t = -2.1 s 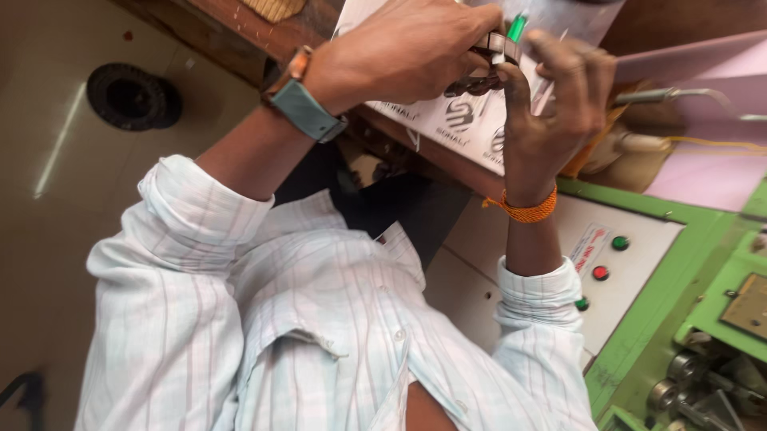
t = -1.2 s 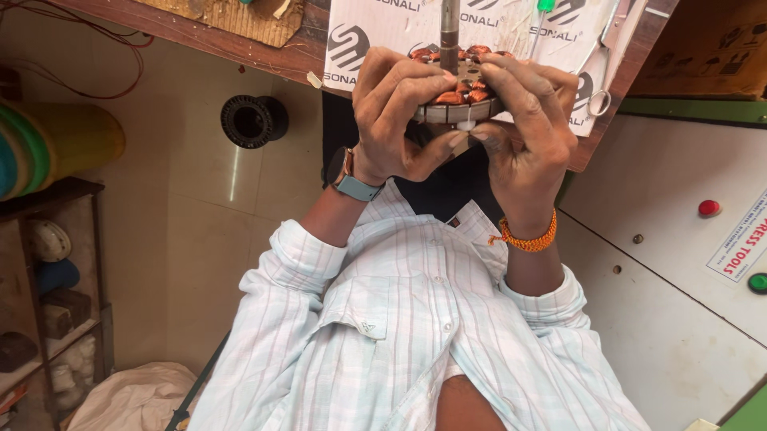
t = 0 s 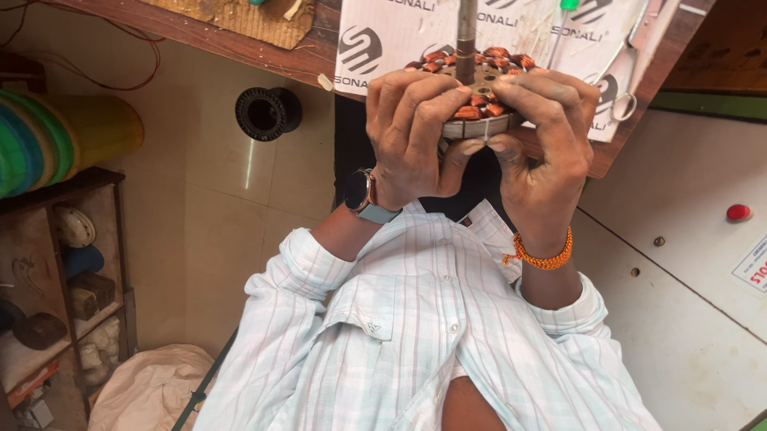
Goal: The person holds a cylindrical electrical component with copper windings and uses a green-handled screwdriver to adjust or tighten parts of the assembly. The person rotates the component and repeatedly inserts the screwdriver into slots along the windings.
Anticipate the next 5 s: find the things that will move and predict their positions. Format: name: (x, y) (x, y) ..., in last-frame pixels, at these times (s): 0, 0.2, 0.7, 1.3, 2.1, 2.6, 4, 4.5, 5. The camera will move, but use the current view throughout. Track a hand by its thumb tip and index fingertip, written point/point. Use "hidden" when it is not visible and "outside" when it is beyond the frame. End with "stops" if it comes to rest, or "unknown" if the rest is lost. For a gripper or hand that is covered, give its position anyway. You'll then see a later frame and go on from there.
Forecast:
motor stator with copper windings and shaft: (470, 98) (472, 96) (489, 74) (484, 68) (481, 94) (467, 112) (465, 112) (474, 112) (472, 114)
left hand: (489, 139)/(464, 89) (493, 141)/(471, 94) (481, 97)/(476, 39) (473, 98)/(470, 41) (452, 120)/(470, 62) (463, 158)/(453, 107) (462, 162)/(447, 108) (471, 153)/(459, 105) (459, 153)/(455, 98)
right hand: (480, 146)/(504, 93) (486, 140)/(507, 98) (506, 102)/(516, 95) (509, 88)/(515, 81) (514, 117)/(546, 81) (486, 149)/(523, 115) (458, 167)/(482, 116) (472, 162)/(492, 113) (474, 139)/(498, 103)

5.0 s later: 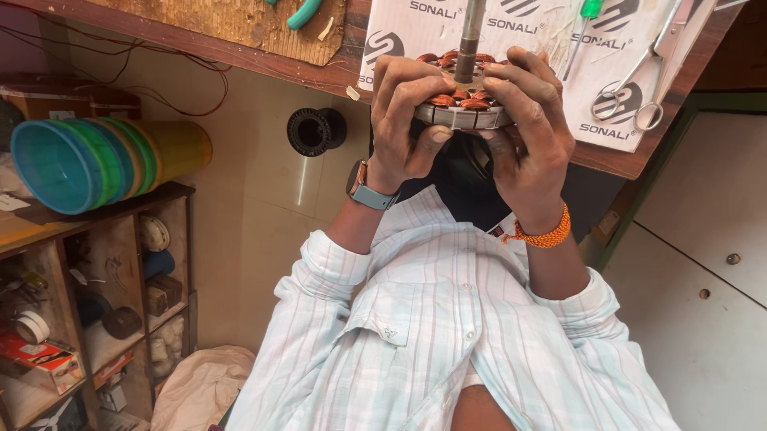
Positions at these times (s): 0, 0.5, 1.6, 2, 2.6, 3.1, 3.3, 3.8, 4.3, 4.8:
motor stator with copper windings and shaft: (463, 96) (432, 70) (427, 74) (434, 62) (442, 62) (454, 56) (459, 51) (453, 52) stops
green-handled screwdriver: (590, 12) (590, 12) (544, 6) outside (573, 19) (563, 46) (560, 76) (508, 62) (485, 68) (462, 74)
left hand: (447, 134)/(445, 81) (430, 122)/(380, 41) (425, 80)/(397, 12) (429, 85)/(412, 11) (435, 78)/(440, 22) (461, 73)/(474, 16) (457, 75)/(467, 17) (462, 69)/(462, 20) stops
right hand: (469, 122)/(488, 82) (428, 137)/(469, 83) (549, 13)/outside outside outside (572, 52)/outside (520, 86)/(533, 43) (532, 70)/(509, 47) (528, 86)/(499, 63) (523, 103)/(476, 65)

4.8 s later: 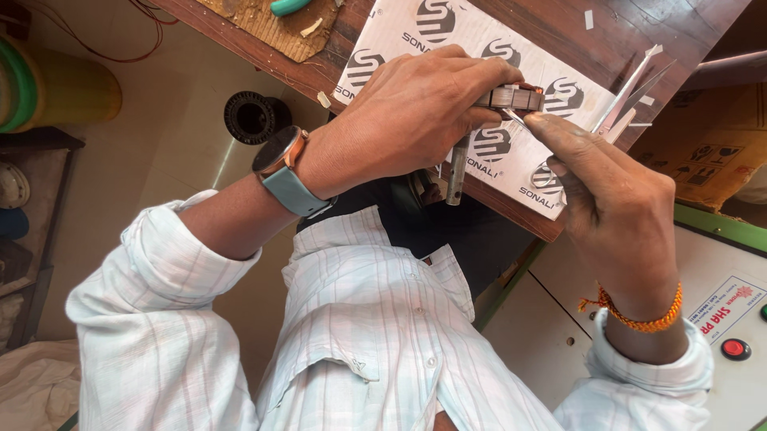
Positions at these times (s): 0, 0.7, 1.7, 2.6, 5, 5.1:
motor stator with copper windings and shaft: (491, 98) (476, 108) (474, 111) (466, 118) (481, 112) (482, 113)
green-handled screwdriver: (518, 120) (500, 125) (538, 114) stops
left hand: (503, 120)/(509, 76) (483, 127)/(476, 98) (466, 133)/(492, 85) (466, 137)/(490, 90) (467, 133)/(507, 83) (469, 133)/(511, 83)
right hand: (555, 160)/(536, 116) (533, 183)/(499, 128) (593, 38)/(617, 21) (583, 40)/(594, 26) unknown

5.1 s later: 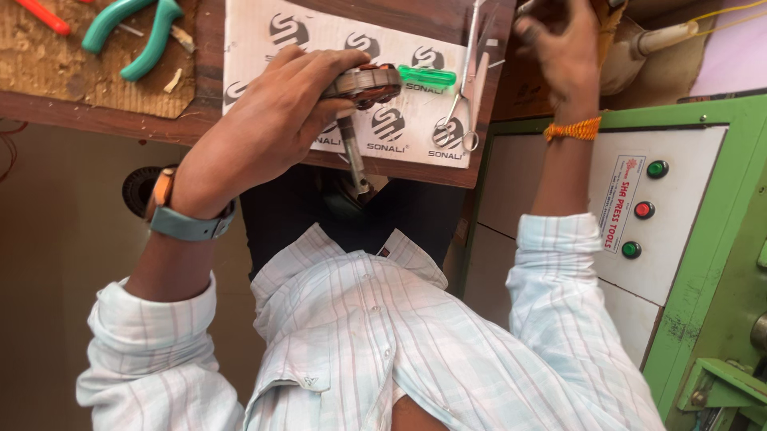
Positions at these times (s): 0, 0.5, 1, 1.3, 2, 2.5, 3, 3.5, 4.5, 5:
motor stator with copper windings and shaft: (352, 86) (372, 83) (348, 83) (338, 80) (337, 77) (349, 76) (348, 76) (350, 80) (350, 75) (356, 71)
small white insulation strip: hidden (511, 41) (435, 80) (369, 71) (368, 72) (366, 75) (362, 77) (365, 76) (370, 73) (372, 73)
left hand: (350, 109)/(364, 52) (368, 104)/(378, 50) (352, 89)/(336, 28) (355, 89)/(335, 46) (357, 87)/(329, 39) (362, 90)/(339, 48) (359, 93)/(338, 45) (339, 89)/(334, 33) (333, 88)/(331, 45) (338, 86)/(338, 58)
right hand: (521, 18)/outside (522, 40)/(523, 39) (450, 70)/(457, 72) (371, 65)/(385, 72) (369, 67)/(380, 74) (368, 71)/(370, 75) (361, 79)/(368, 84) (364, 71)/(364, 78) (375, 74)/(378, 77) (373, 73)/(379, 80)

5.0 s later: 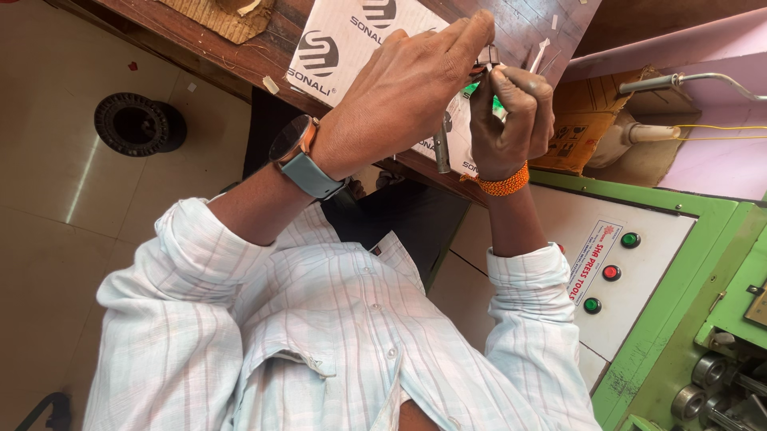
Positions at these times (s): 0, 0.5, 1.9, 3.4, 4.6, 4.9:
motor stator with copper windings and shaft: (479, 60) (464, 60) (445, 83) (452, 90) (459, 84) (455, 84)
green-handled screwdriver: (477, 93) (477, 93) hidden (570, 117) (554, 97) (550, 107)
small white insulation strip: (489, 67) hidden (447, 95) (464, 100) (468, 94) (466, 93)
left hand: (451, 68)/(475, 42) (449, 67)/(469, 33) (453, 114)/(463, 67) (471, 118)/(472, 63) (474, 107)/(474, 58) (471, 106)/(469, 60)
right hand: (485, 68)/(497, 74) (474, 68)/(487, 58) (454, 97)/(477, 62) (610, 140)/(639, 111) (512, 84)/(600, 84) (504, 83)/(597, 98)

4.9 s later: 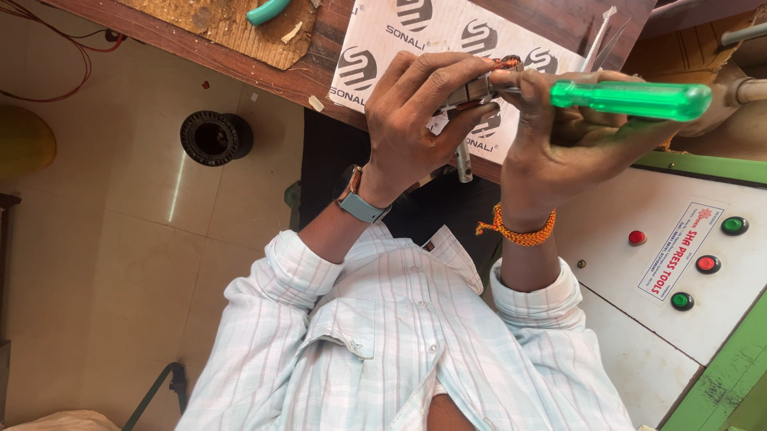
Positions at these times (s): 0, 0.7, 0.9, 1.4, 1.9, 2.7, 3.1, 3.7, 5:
motor stator with copper windings and shaft: (472, 90) (477, 84) (478, 87) (489, 84) (494, 64) (487, 73) (484, 77) (509, 74) (484, 65)
green-handled screwdriver: (599, 95) (670, 69) (670, 67) (653, 76) (553, 65) (549, 83) (547, 87) (585, 128) (556, 116)
small white insulation strip: (485, 98) (486, 96) (487, 101) (499, 98) (491, 73) (485, 88) (482, 93) (515, 87) (512, 65)
left hand: (494, 109)/(483, 64) (494, 105)/(481, 59) (499, 111)/(484, 65) (507, 109)/(497, 52) (500, 90)/(506, 45) (497, 102)/(499, 50) (499, 104)/(499, 55) (505, 93)/(514, 20) (494, 83)/(507, 26)
right hand: (533, 79)/(651, 87) (609, 78)/(694, 50) (613, 77)/(695, 44) (606, 64)/(635, 28) (514, 66)/(527, 21) (506, 82)/(527, 41) (504, 85)/(524, 50) (530, 109)/(555, 70) (511, 74)/(530, 60)

